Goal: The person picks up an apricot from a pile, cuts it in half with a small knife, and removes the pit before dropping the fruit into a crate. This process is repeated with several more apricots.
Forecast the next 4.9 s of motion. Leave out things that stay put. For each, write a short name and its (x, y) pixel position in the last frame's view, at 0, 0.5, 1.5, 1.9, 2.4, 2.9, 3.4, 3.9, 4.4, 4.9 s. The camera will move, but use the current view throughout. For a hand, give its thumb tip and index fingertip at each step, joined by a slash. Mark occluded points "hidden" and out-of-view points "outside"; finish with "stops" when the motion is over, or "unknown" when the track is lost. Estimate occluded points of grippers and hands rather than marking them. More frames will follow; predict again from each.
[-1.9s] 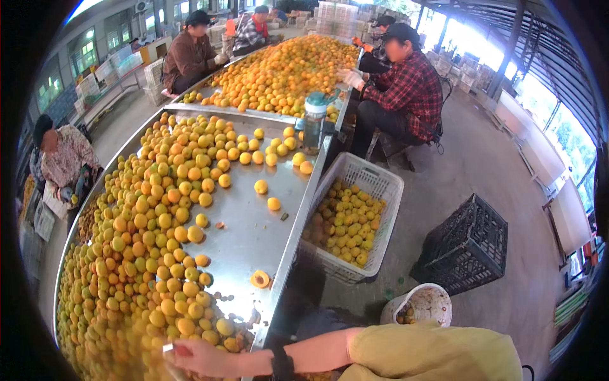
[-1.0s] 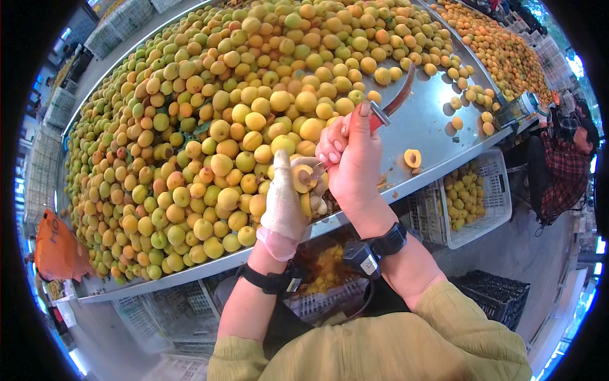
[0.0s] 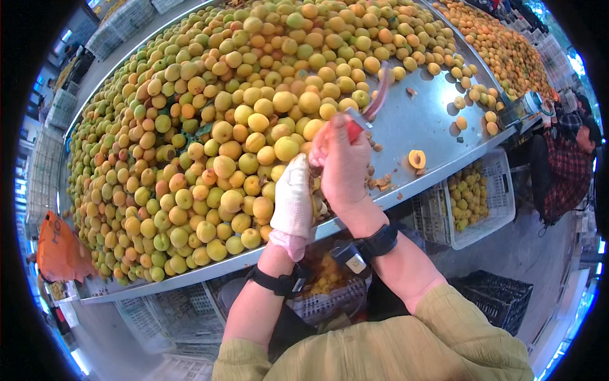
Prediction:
red-handled curved knife: (359, 120) (358, 110) (289, 144) (333, 112) (395, 96) (358, 147) (326, 152) (315, 168) (312, 167) (301, 173)
halved yellow-orange apricot: (313, 183) (310, 188) (272, 160) (272, 175) (311, 229) hidden hidden hidden hidden hidden
whole yellow-green apricot: hidden hidden (355, 164) (355, 164) (355, 164) (356, 162) (297, 170) (253, 163) (252, 163) (260, 163)
left hand: (299, 157)/(313, 158) (301, 154)/(316, 158) (256, 148)/(270, 141) (251, 155)/(270, 145) (306, 208)/(331, 217) (249, 168)/(288, 164) (297, 173)/(296, 150) (265, 172)/(250, 139) (265, 173)/(248, 140) (259, 171)/(261, 142)
right hand: (347, 109)/(334, 139) (349, 102)/(333, 133) (276, 163)/(286, 163) (306, 138)/(307, 141) (370, 100)/(365, 111) (354, 167)/(367, 151) (311, 190)/(302, 152) (310, 179)/(329, 177) (306, 182)/(323, 180) (295, 188)/(311, 187)

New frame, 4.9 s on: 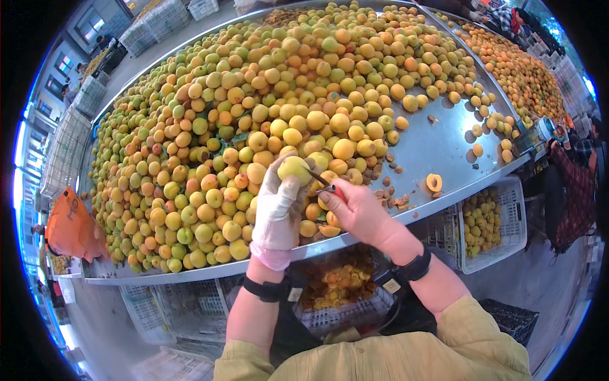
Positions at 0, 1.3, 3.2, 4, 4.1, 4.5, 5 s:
red-handled curved knife: (326, 186) (313, 187) (315, 189) (397, 169) stops
whole yellow-green apricot: (294, 171) (290, 167) (286, 172) (331, 174) (343, 170) (303, 190) (291, 186)
left hand: (293, 178)/(294, 154) (279, 171)/(298, 156) (275, 171)/(287, 161) (327, 181)/(325, 156) (332, 179)/(331, 156) (272, 178)/(286, 176) (271, 178)/(282, 185)
right hand: (320, 198)/(335, 199) (305, 195)/(306, 188) (309, 203)/(313, 204) (336, 173)/(342, 167) (333, 173)/(345, 168) (292, 194)/(306, 182) (291, 188)/(300, 186)

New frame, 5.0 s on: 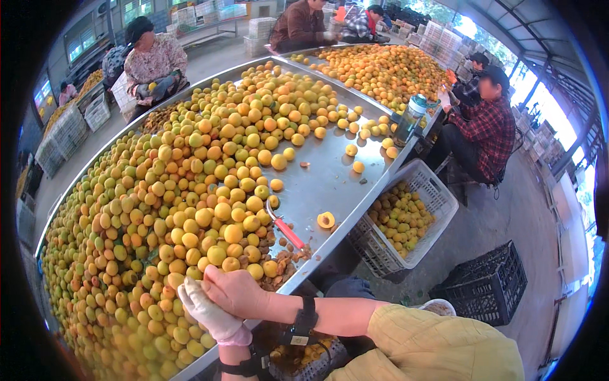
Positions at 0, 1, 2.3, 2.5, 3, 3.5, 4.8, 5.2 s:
whole yellow-green apricot: (202, 284) (208, 282) (207, 281) (204, 286) (210, 290) (211, 273) (204, 266) (204, 270)
left hand: (184, 283)/(196, 285) (195, 271)/(204, 279) (191, 276)/(197, 278) (192, 278)/(197, 280) (183, 280)/(193, 273) (191, 273)/(200, 265) (193, 273)/(194, 254) (187, 271)/(200, 253)
right hand: (203, 285)/(211, 281) (209, 276)/(220, 279) (203, 281)/(213, 280) (202, 285)/(213, 280) (204, 295)/(204, 281) (205, 280)/(208, 262) (213, 280)/(197, 250) (218, 278)/(195, 250)

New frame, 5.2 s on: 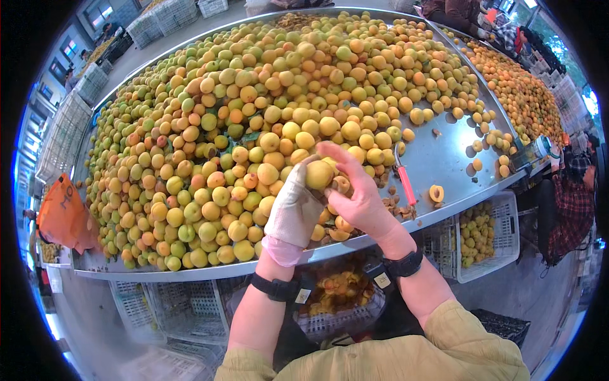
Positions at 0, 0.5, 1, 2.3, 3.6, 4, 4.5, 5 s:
whole yellow-green apricot: (319, 175) (317, 181) (308, 189) (307, 195) (311, 196) (311, 200) (313, 198) (318, 200)
left hand: (298, 167)/(319, 157) (281, 164)/(309, 160) (280, 162)/(316, 159) (285, 167)/(317, 177) (289, 173)/(313, 174) (290, 172)/(317, 178) (295, 171)/(316, 177) (294, 172)/(322, 171)
right hand: (329, 191)/(325, 150) (323, 197)/(319, 162) (312, 207)/(311, 169) (332, 166)/(310, 171) (331, 172)/(311, 174) (332, 173)/(311, 176) (329, 172)/(312, 173) (325, 177)/(313, 174)

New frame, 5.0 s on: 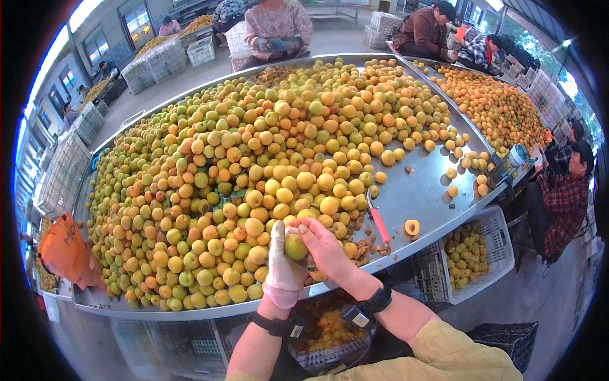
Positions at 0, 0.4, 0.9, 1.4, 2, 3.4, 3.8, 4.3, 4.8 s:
whole yellow-green apricot: (296, 247) (291, 246) (291, 246) (289, 246) (281, 232) (296, 239) (299, 242) (298, 244) (291, 247)
left hand: (273, 225)/(298, 222) (270, 224)/(291, 223) (267, 226)/(284, 233) (255, 219)/(289, 214) (261, 223)/(282, 221) (277, 224)/(292, 218) (282, 224)/(298, 220) (281, 226)/(290, 231) (271, 228)/(283, 233)
right hand: (299, 227)/(290, 225) (295, 234)/(296, 221) (283, 251)/(291, 234) (283, 258)/(286, 229) (284, 253)/(291, 218) (286, 258)/(294, 224) (297, 242)/(301, 228) (292, 239)/(304, 236) (286, 239)/(295, 236)

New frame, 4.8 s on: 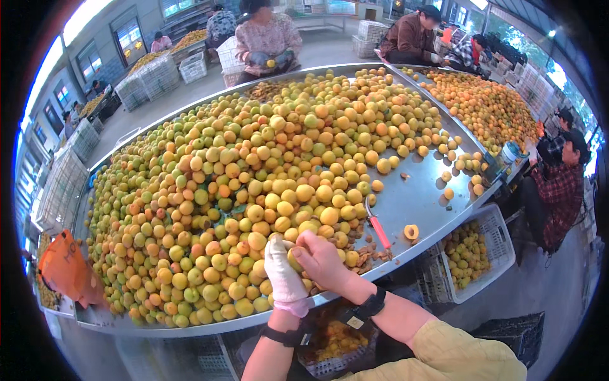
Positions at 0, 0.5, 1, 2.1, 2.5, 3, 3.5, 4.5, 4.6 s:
red-handled curved knife: (376, 227) (376, 227) (376, 227) (376, 227) (376, 227) (379, 217) (332, 235) (314, 238) (315, 240)
whole yellow-green apricot: (297, 257) (302, 257) (296, 259) (300, 231) (287, 233) (280, 235) stops
left hand: (276, 239)/(288, 243) (283, 237)/(288, 239) (269, 238)/(283, 244) (301, 241)/(292, 217) (291, 236)/(285, 222) (288, 242)/(279, 221) (285, 246)/(272, 225) (289, 248)/(281, 223) (286, 247)/(277, 222)
right hand: (292, 249)/(300, 246) (292, 252)/(304, 245) (288, 257)/(299, 247) (307, 248)/(311, 223) (329, 230)/(336, 210) (376, 224)/(385, 215) (329, 240)/(333, 242) (310, 250)/(310, 238) (311, 251)/(312, 240)

